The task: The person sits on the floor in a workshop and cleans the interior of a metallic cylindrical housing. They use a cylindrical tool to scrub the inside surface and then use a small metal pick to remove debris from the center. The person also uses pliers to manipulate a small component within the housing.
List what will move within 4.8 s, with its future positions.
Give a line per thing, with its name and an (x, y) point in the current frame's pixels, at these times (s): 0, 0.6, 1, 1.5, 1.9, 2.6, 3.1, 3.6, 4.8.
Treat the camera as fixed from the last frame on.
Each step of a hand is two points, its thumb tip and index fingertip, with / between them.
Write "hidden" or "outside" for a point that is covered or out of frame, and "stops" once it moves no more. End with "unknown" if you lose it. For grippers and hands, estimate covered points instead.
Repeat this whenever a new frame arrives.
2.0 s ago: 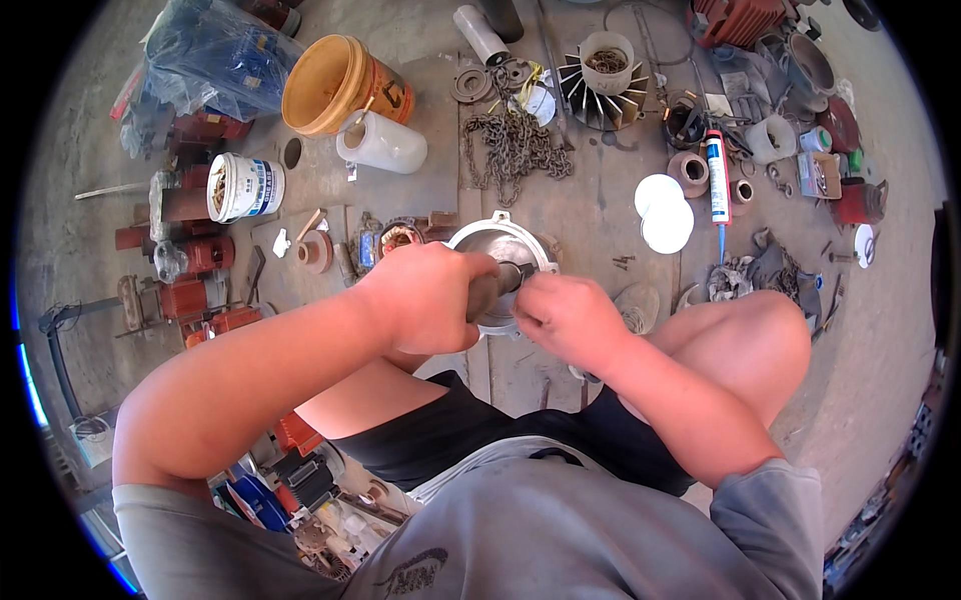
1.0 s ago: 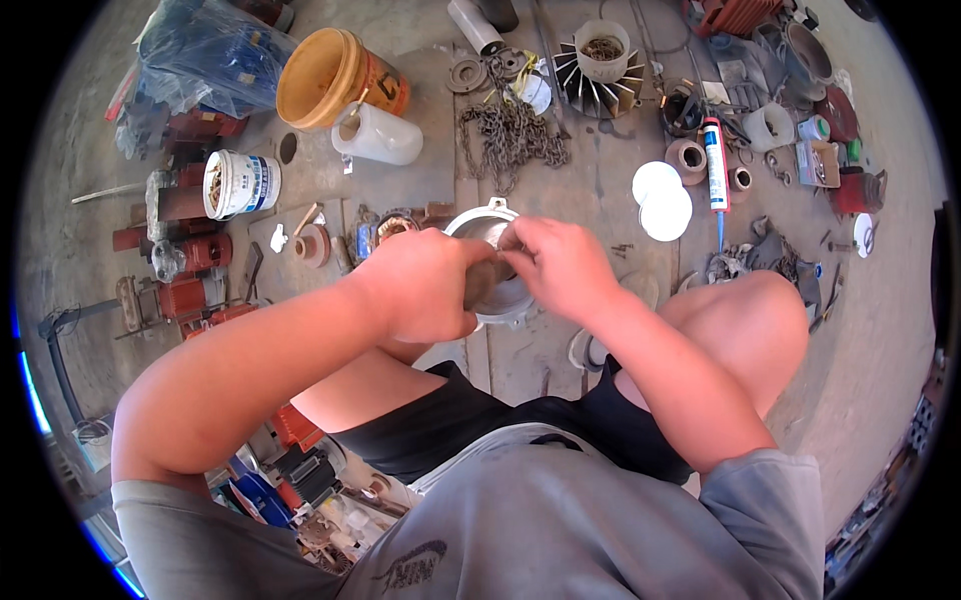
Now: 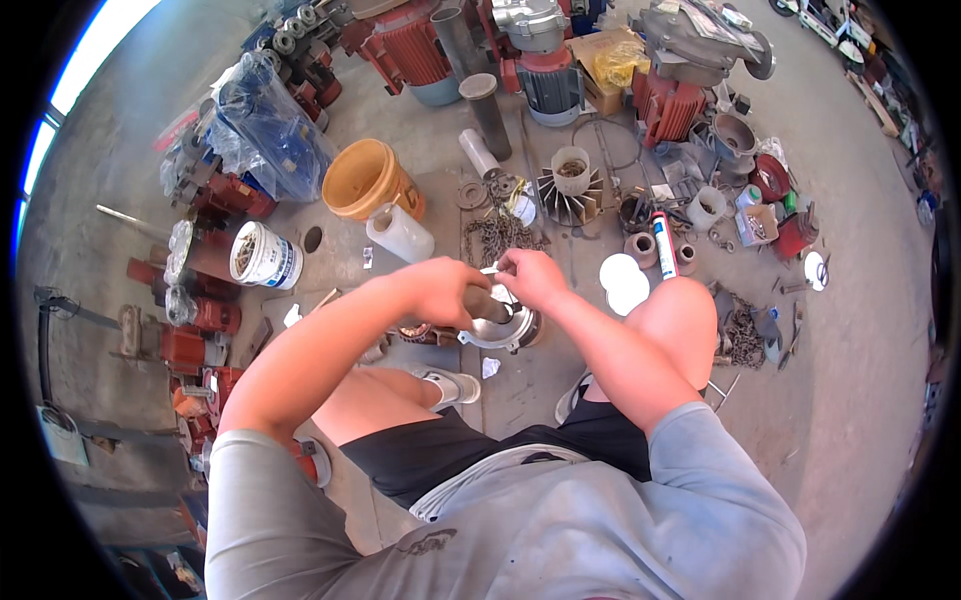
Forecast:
brown cylindrical metal tool: (485, 306) (362, 480) hidden hidden hidden hidden hidden hidden hidden
thin metal pick: (506, 294) (516, 289) (506, 289) (512, 289) (515, 293) (519, 303) (523, 312) stops
left hand: (459, 325)/(480, 294) (365, 470)/(349, 456) (414, 486)/(395, 483) (491, 325)/(483, 290) (509, 320)/(506, 308) (507, 320)/(508, 305) (507, 328)/(504, 311) stops
right hand: (499, 278)/(503, 270) (509, 273)/(522, 266) (511, 273)/(519, 266) (505, 275)/(517, 267) (505, 274)/(515, 265) (499, 268)/(501, 263) (534, 331)/(535, 322) (531, 348)/(529, 342) (526, 335)/(525, 326)

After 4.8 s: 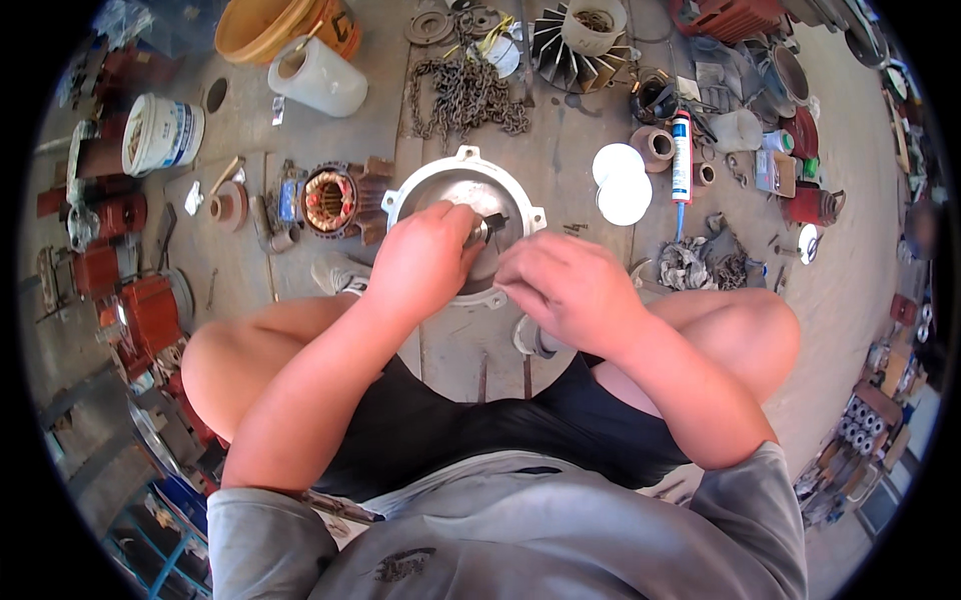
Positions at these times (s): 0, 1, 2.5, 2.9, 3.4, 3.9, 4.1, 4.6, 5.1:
thin metal pick: (499, 252) (489, 212) (506, 212) (508, 215) (507, 219) (513, 209) (511, 216) (506, 233) (501, 252)
left hand: (472, 246)/(468, 226) (479, 248)/(478, 229) (473, 233)/(435, 241) (471, 220)/(427, 244) (464, 242)/(455, 223) (472, 238)/(450, 229) (471, 239)/(449, 232) stops
right hand: (511, 289)/(514, 277) (488, 194)/(508, 186) (528, 197)/(532, 206) (531, 205)/(536, 211) (530, 205)/(535, 209) (531, 197)/(539, 203) (534, 204)/(541, 209) (550, 220)/(550, 198) (518, 288)/(509, 283)

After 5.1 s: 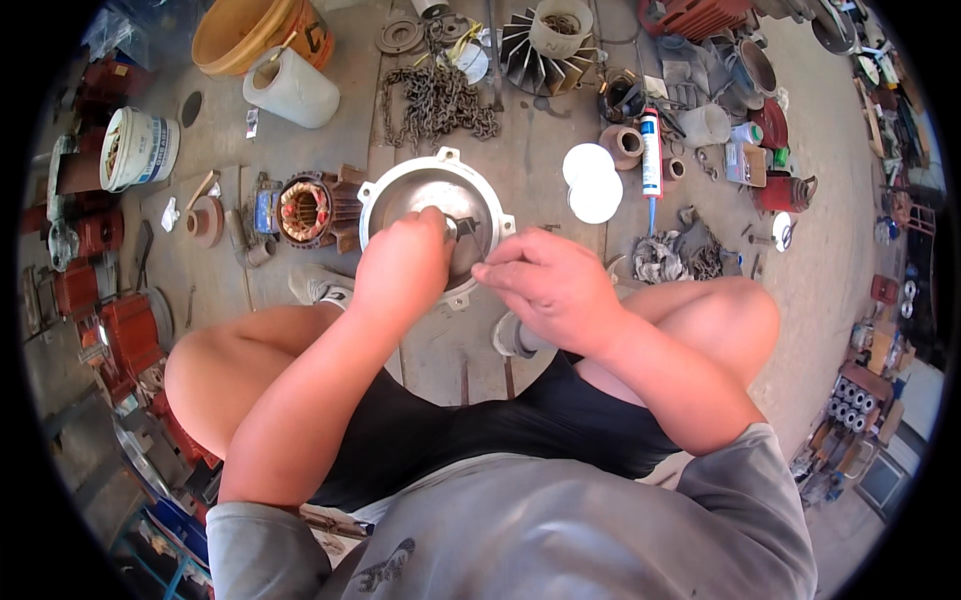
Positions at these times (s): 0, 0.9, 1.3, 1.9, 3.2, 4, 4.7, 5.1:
thin metal pick: (476, 249) (471, 251) (471, 253) (468, 247) (460, 224) (474, 251) hidden hidden
left hand: (448, 246)/(428, 238) (442, 249)/(429, 231) (443, 249)/(428, 231) (450, 248)/(431, 239) (449, 238)/(445, 233) (467, 238)/(465, 230) (475, 228)/(467, 225) (476, 222)/(468, 217)
right hand: (495, 285)/(485, 279) (477, 298)/(482, 293) (476, 301)/(480, 295) (481, 282)/(471, 276) (475, 227)/(466, 213) (494, 272)/(481, 267) (490, 594)/(481, 574) outside

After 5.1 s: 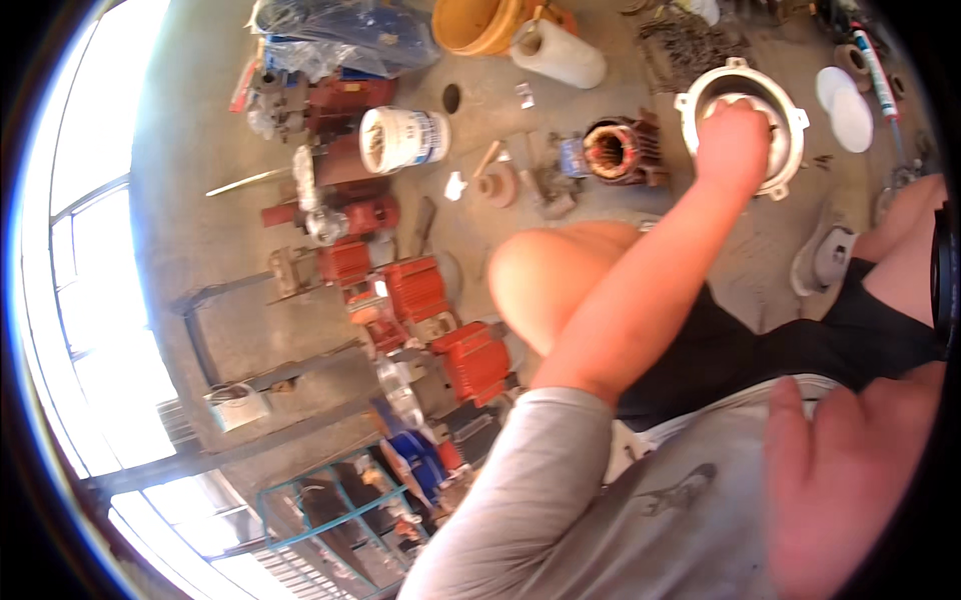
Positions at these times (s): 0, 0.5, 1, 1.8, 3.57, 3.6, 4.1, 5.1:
left hand: (762, 137)/(755, 134) (753, 140)/(749, 137) (751, 154)/(751, 127) (743, 161)/(737, 134) (746, 163)/(740, 141) (745, 163)/(739, 141) (743, 157)/(730, 142) (742, 156)/(730, 139)
right hand: (758, 478)/(774, 472) (770, 140)/(759, 109) (776, 149)/(779, 134) (793, 202)/(795, 187) (791, 189)/(786, 177) (789, 184)/(785, 172) (757, 104)/(756, 98) (727, 79)/(727, 70)

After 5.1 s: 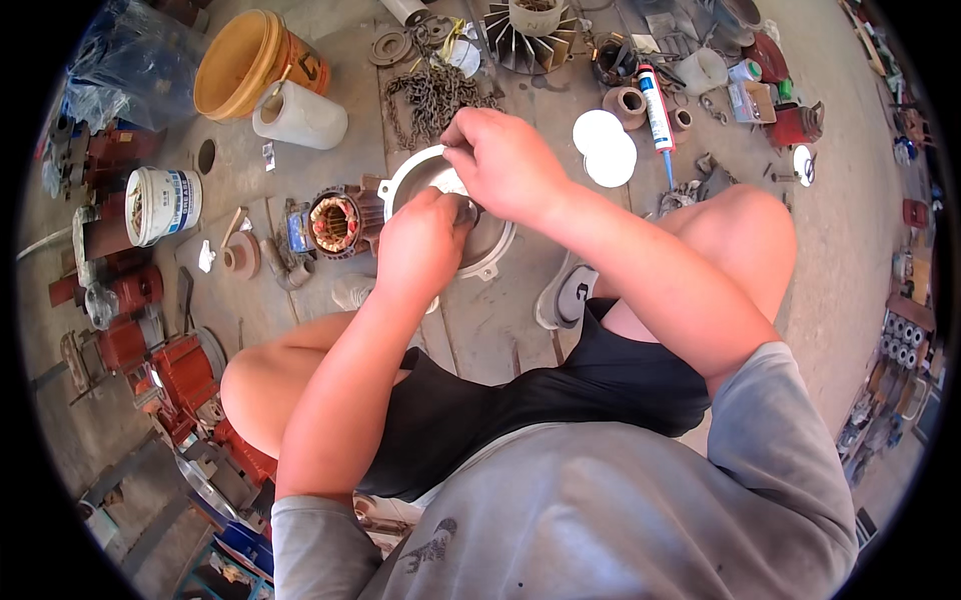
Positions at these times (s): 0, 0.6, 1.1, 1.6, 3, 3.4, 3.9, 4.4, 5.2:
thin metal pick: hidden (492, 226) (486, 225) (486, 225) (469, 178) (460, 183) (488, 218) (487, 224) (485, 226)
right hand: (449, 156)/(453, 145) (514, 274)/(519, 264) (509, 282)/(506, 269) (506, 276)/(509, 263) (462, 157)/(471, 139) (460, 169)/(465, 158) (512, 254)/(512, 244) (514, 280)/(506, 267) (512, 273)/(504, 260)

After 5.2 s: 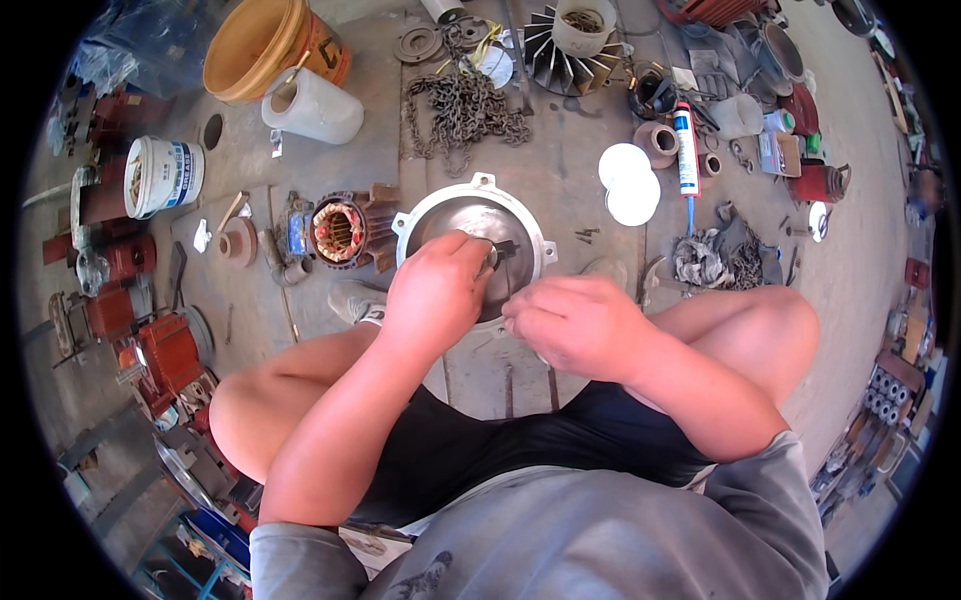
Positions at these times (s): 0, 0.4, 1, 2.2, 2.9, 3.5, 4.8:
thin metal pick: (508, 277) (509, 276) (511, 273) (505, 269) (487, 230) (494, 235) (529, 206)
left hand: (484, 274)/(486, 251) (486, 273)/(480, 249) (488, 269)/(475, 248) (483, 268)/(483, 252) (485, 273)/(479, 257) (486, 272)/(479, 260) (494, 258)/(437, 281)
right hand: (530, 332)/(524, 320) (534, 329)/(534, 322) (537, 316)/(541, 310) (518, 292)/(520, 273) (490, 238)/(507, 213) (486, 219)/(506, 194) (573, 167)/(557, 165)

